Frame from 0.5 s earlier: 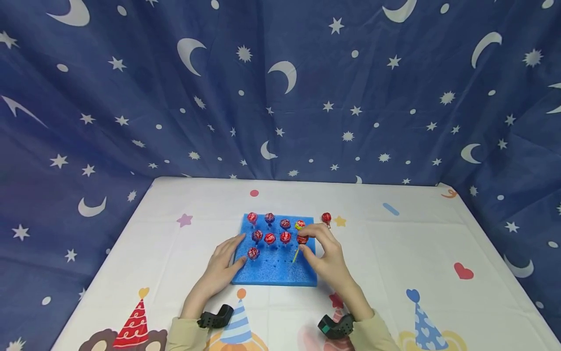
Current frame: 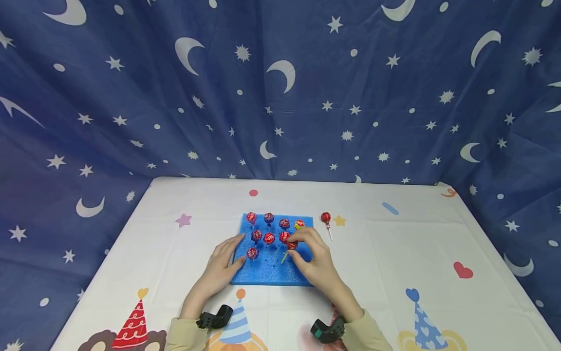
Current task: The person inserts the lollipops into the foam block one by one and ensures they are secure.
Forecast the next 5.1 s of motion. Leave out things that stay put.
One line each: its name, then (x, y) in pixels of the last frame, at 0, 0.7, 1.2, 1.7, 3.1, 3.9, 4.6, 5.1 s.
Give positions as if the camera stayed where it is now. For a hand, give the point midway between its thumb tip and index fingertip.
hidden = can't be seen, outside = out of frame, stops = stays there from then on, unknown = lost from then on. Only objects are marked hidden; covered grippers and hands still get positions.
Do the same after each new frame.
red lollipop with yellow stick: (292, 245) (286, 247) (282, 249) (277, 253) stops
right hand: (287, 245) (282, 247) (277, 249) (275, 253) (277, 252) (291, 243) (309, 231) (318, 226)

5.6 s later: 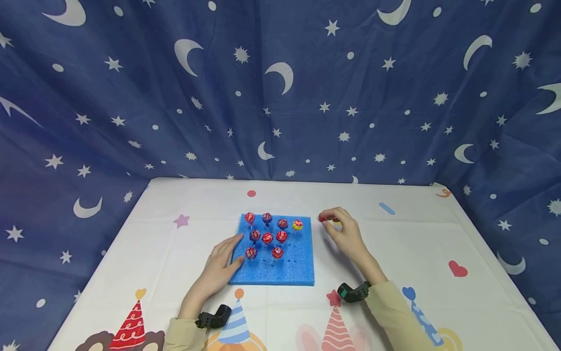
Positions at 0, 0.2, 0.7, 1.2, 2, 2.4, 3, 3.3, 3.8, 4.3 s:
red lollipop with white stick: (323, 217) (323, 217) (323, 217) (323, 217) (324, 217) (326, 218) (326, 220) (327, 222) (324, 229) (315, 238)
right hand: (321, 219) (321, 216) (322, 212) (321, 215) (321, 216) (322, 217) (323, 218) (323, 221) (320, 227) (312, 237)

